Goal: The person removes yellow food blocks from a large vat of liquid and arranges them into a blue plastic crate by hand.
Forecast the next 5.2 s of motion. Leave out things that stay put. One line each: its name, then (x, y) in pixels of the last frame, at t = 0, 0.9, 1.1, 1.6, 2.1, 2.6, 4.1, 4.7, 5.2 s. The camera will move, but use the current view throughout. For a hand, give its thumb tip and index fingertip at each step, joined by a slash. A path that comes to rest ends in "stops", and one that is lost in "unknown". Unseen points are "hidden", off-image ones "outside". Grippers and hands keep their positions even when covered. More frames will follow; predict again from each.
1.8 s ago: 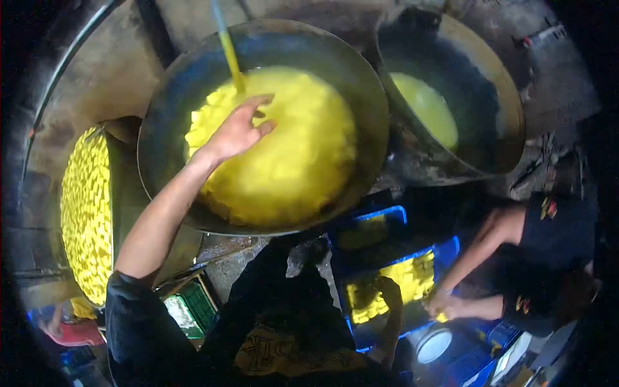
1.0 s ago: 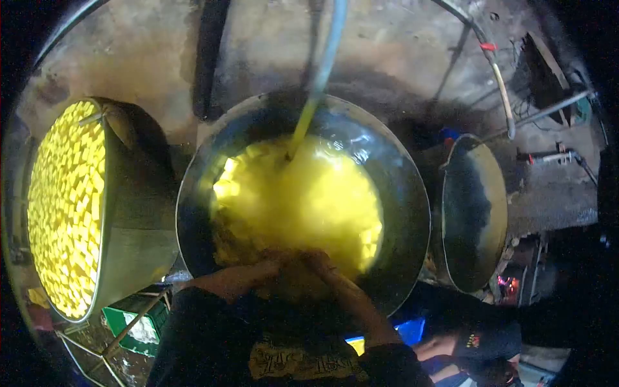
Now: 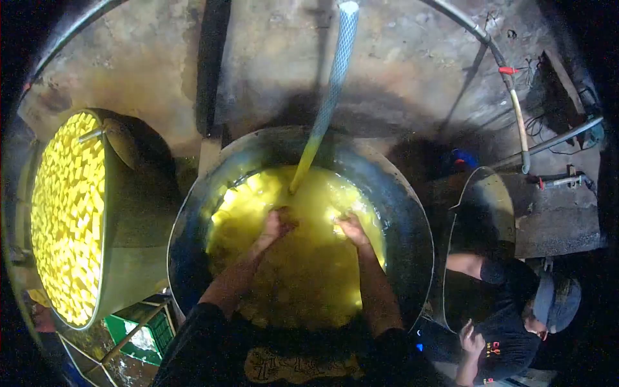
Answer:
stack of yellow tofu blocks: (287, 219) (314, 235) (309, 229) (325, 251) (430, 368) (372, 364) hidden hidden hidden
left hand: (288, 217)/(289, 209) (306, 218)/(316, 217) (303, 215)/(309, 214) (323, 233)/(328, 230) (437, 329)/(442, 340) (393, 362)/(415, 345) (305, 291)/(306, 288) (291, 236)/(295, 228) (294, 209)/(301, 208)
right hand: (334, 221)/(333, 214) (326, 231)/(322, 224) (326, 256)/(336, 245) (340, 287)/(341, 276) outside/(432, 366) (374, 363)/(373, 360) (328, 270)/(328, 265) (321, 215)/(324, 216) (320, 228)/(322, 222)

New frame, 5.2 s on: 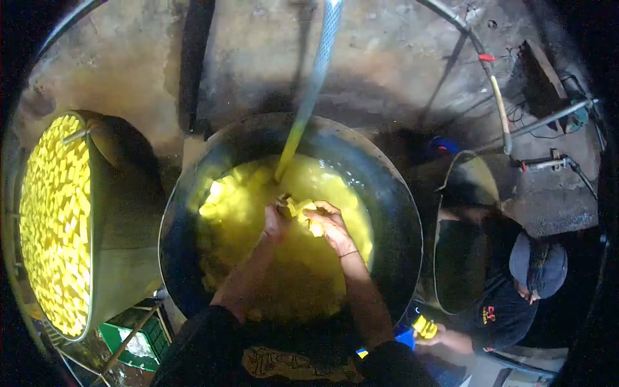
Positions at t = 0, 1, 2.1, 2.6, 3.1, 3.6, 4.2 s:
stack of yellow tofu blocks: (295, 208) (290, 207) outside (364, 367) (349, 355) hidden hidden
left hand: (281, 197)/(288, 195) (279, 196)/(290, 191) (422, 355)/(425, 332) (385, 351)/(403, 328) (390, 351)/(406, 325) (335, 308)/(333, 287) (275, 292)/(271, 282)
right hand: (309, 213)/(310, 207) (308, 254)/(307, 249) outside/(386, 383) (367, 366)/(363, 363) (348, 356)/(350, 355) (373, 358)/(376, 354) (310, 287)/(314, 281)

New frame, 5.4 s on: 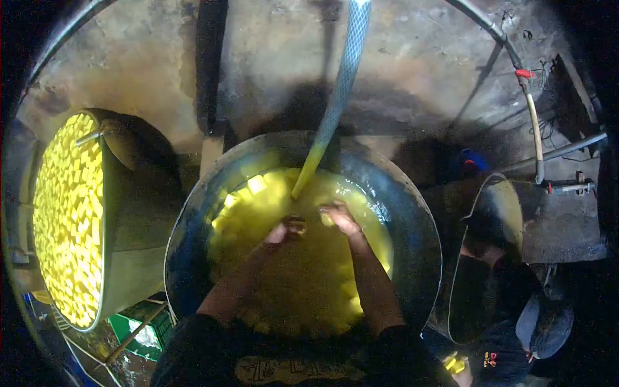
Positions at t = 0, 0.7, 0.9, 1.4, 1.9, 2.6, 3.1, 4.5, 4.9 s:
stack of yellow tofu blocks: (298, 227) (319, 239) (327, 243) (313, 231) (333, 260) (389, 324) outside (373, 366) hidden
left hand: (300, 223)/(305, 223) (306, 222)/(320, 224) (321, 229)/(332, 228) (297, 216)/(307, 207) (321, 224)/(331, 227) (388, 282)/(408, 281) outside outside (295, 308)/(303, 299)
right hand: (325, 206)/(324, 206) (323, 253)/(329, 241) (328, 243)/(331, 227) (337, 267)/(340, 258) (325, 291)/(339, 272) (375, 358)/(419, 338) outside (371, 365)/(374, 364) outside/(358, 382)

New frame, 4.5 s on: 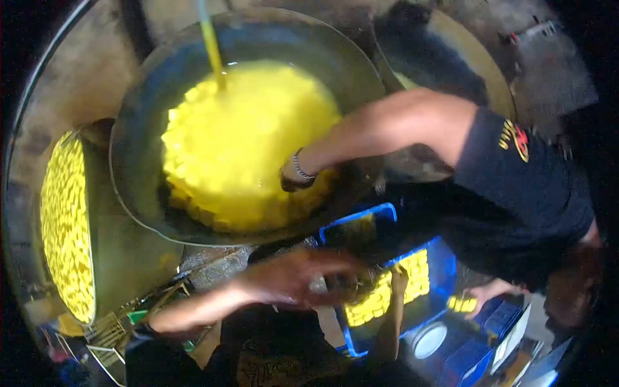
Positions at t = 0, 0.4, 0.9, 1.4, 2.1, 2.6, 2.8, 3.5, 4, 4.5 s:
stack of yellow tofu blocks: hidden hidden hidden hidden (248, 108) (240, 109) (230, 111) (282, 89) (445, 358) (420, 325)
left hand: (348, 299)/(369, 274) (247, 187)/(253, 176) (266, 197)/(273, 189) (299, 126)/(298, 124) (249, 105)/(253, 103) (228, 104)/(239, 97) (221, 105)/(229, 100) (261, 60)/(290, 66) (421, 309)/(419, 308) (389, 309)/(393, 303)
right hand: (392, 269)/(397, 269) (283, 214)/(286, 199) (287, 200)/(287, 195) (287, 104)/(292, 98) (246, 103)/(247, 97) (250, 97)/(262, 91) (262, 95)/(269, 93) (264, 101)/(281, 62) (455, 373)/(455, 350) (430, 324)/(426, 318)

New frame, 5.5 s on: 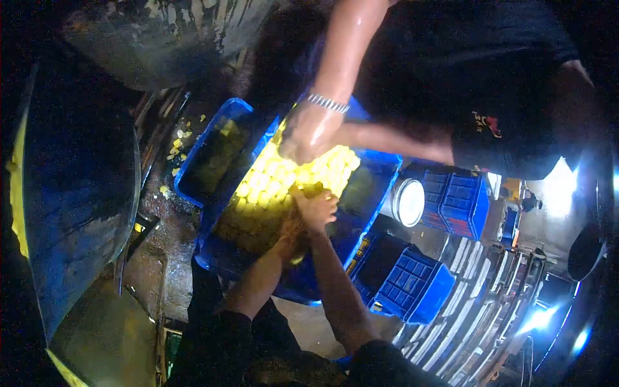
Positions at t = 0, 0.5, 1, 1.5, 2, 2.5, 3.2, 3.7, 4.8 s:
large metal vat: (60, 198) (60, 198) (60, 198) (60, 198) (28, 193) (19, 199) hidden (41, 178) (41, 178)
left hand: (313, 206)/(324, 196) (287, 261)/(286, 237) unknown
right hand: (301, 190)/(329, 192) (305, 185)/(327, 180) (71, 180)/(72, 134) unknown

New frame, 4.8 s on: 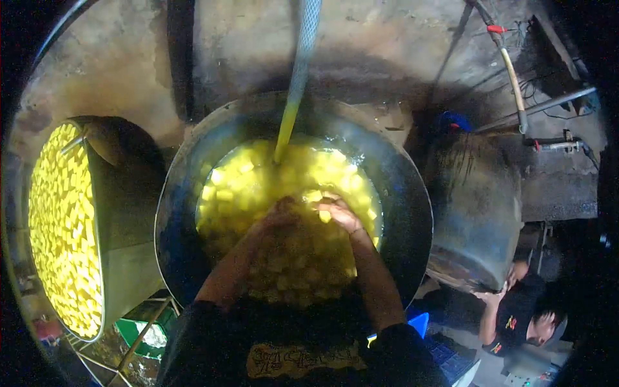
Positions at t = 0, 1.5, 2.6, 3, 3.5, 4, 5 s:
stack of yellow tofu blocks: hidden (350, 243) (338, 351) hidden hidden hidden hidden
left hand: (295, 208)/(299, 203) (341, 222)/(353, 223) (430, 288)/(432, 260) (317, 279)/(314, 269) (299, 246)/(299, 239) (289, 207)/(291, 199) (289, 190)/(301, 184)
right hand: (321, 202)/(318, 191) (345, 268)/(359, 248) (341, 337)/(340, 333) (355, 287)/(361, 275) (331, 234)/(326, 230) (298, 181)/(299, 170) (311, 169)/(312, 161)

